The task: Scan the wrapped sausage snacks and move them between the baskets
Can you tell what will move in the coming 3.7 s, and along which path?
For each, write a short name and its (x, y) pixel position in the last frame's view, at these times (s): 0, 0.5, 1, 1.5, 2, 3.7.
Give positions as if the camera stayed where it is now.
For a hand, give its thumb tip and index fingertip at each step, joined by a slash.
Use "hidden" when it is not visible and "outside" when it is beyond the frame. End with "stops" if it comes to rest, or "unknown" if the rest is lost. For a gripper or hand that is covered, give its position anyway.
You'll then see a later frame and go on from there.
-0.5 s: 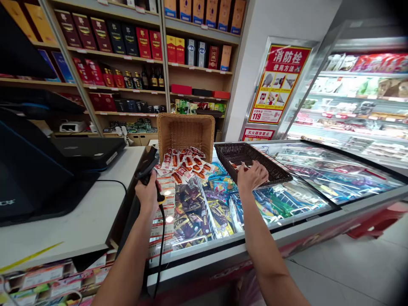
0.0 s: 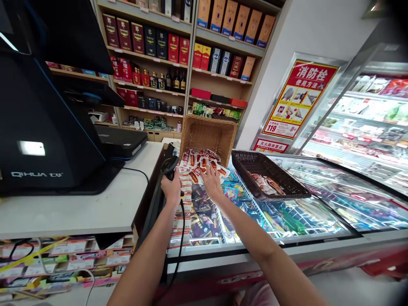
black handheld barcode scanner: (170, 167) (186, 170) (204, 174) (205, 174) (205, 174) (197, 171)
right hand: (206, 176)/(201, 174) (230, 174)/(227, 183) (239, 173)/(232, 175) (237, 173)/(231, 175) (240, 173)/(236, 179) (229, 176)/(227, 175)

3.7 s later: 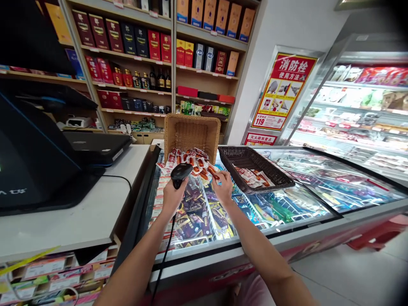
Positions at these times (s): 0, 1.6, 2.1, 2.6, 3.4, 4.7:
black handheld barcode scanner: (180, 173) (187, 175) (177, 172) (166, 169) (190, 177) hidden
wrapped sausage snack: (214, 173) (240, 162) hidden hidden hidden hidden
wrapped sausage snack: hidden hidden (207, 172) (195, 160) (215, 167) hidden
right hand: (214, 175)/(213, 174) (240, 167)/(241, 165) (205, 169)/(207, 169) (203, 163)/(201, 165) (224, 169)/(224, 173) (204, 163)/(203, 170)

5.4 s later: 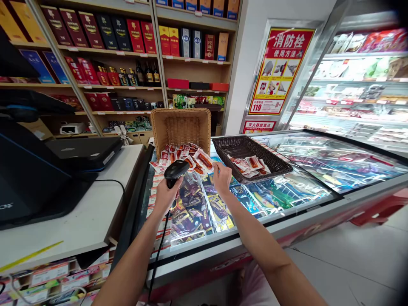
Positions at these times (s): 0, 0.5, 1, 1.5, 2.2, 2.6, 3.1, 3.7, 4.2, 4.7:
black handheld barcode scanner: (175, 172) (178, 172) (180, 173) (178, 164) (160, 170) (186, 166) (219, 158) (153, 166) (156, 168) (181, 164)
wrapped sausage snack: hidden hidden hidden hidden (194, 159) (209, 160) (250, 156) hidden hidden hidden
wrapped sausage snack: hidden hidden hidden hidden hidden hidden hidden hidden (189, 163) (206, 160)
left hand: (183, 178)/(177, 187) (184, 179)/(178, 189) (187, 180)/(179, 189) (188, 168)/(182, 176) (170, 174)/(162, 182) (194, 172)/(185, 181) (229, 163)/(219, 168) (165, 168)/(155, 176) (167, 172)/(158, 179) (190, 169)/(180, 175)
right hand: (215, 163)/(211, 168) (212, 164)/(208, 169) (215, 163)/(212, 166) (222, 157)/(221, 155) (202, 162)/(201, 165) (218, 163)/(220, 167) (257, 158)/(254, 160) (181, 172)/(187, 173) (190, 169)/(191, 166) (208, 167)/(208, 162)

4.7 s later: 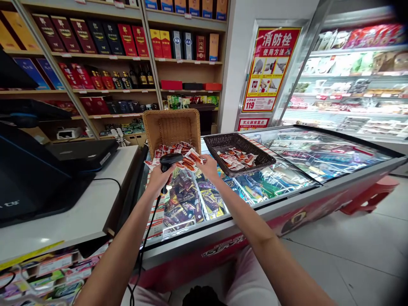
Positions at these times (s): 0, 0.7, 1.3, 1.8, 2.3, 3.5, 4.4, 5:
black handheld barcode scanner: (170, 161) (188, 157) (203, 153) (122, 165) (114, 174) (172, 159) (185, 154) (132, 168)
wrapped sausage snack: (195, 157) (208, 157) (251, 153) hidden hidden hidden hidden hidden
left hand: (178, 165)/(170, 170) (196, 164)/(186, 169) (210, 158)/(201, 162) (134, 165)/(126, 173) (126, 174)/(120, 183) (181, 165)/(172, 170) (194, 158)/(185, 164) (143, 169)/(137, 177)
right hand: (197, 163)/(197, 159) (210, 162)/(210, 158) (250, 156)/(251, 153) (180, 162)/(178, 162) (156, 168)/(155, 167) (203, 156)/(200, 156) (226, 152)/(225, 149) (176, 170)/(174, 169)

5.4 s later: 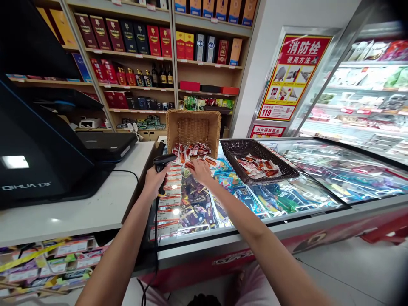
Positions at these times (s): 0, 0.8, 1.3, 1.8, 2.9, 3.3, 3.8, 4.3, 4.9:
black handheld barcode scanner: (163, 162) (191, 159) (224, 155) (203, 154) (169, 161) (192, 161) (203, 160) (181, 161) (152, 163)
wrapped sausage snack: (190, 166) (209, 157) (259, 154) hidden hidden hidden hidden hidden hidden
wrapped sausage snack: hidden hidden hidden hidden (198, 154) (213, 154) (223, 157) (265, 162) hidden
left hand: (174, 164)/(165, 170) (199, 165)/(190, 170) (232, 161)/(222, 164) (211, 159)/(202, 164) (179, 165)/(171, 171) (198, 167)/(191, 171) (210, 166)/(201, 172) unknown
right hand: (190, 168)/(191, 163) (210, 159)/(210, 154) (259, 157)/(260, 156) (241, 154)/(241, 151) (202, 158)/(200, 151) (217, 159)/(214, 152) (227, 161)/(224, 154) (270, 161)/(267, 158) (176, 164)/(176, 157)

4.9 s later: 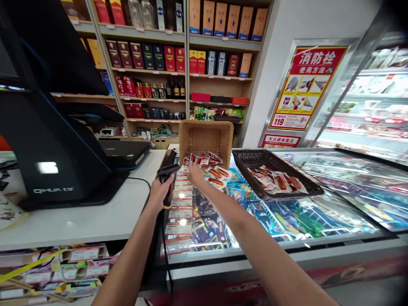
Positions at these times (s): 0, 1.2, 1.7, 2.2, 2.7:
black handheld barcode scanner: (166, 173) (201, 169) (231, 170) (221, 169) (159, 174)
wrapped sausage snack: hidden (222, 166) (275, 167) hidden hidden
left hand: (177, 174)/(169, 181) (209, 175)/(200, 180) (241, 176)/(230, 180) (230, 175)/(219, 178) (171, 176)/(163, 182)
right hand: (188, 173)/(188, 166) (230, 167)/(224, 167) (282, 168)/(276, 167) (270, 168)/(267, 163) (217, 173)/(215, 173)

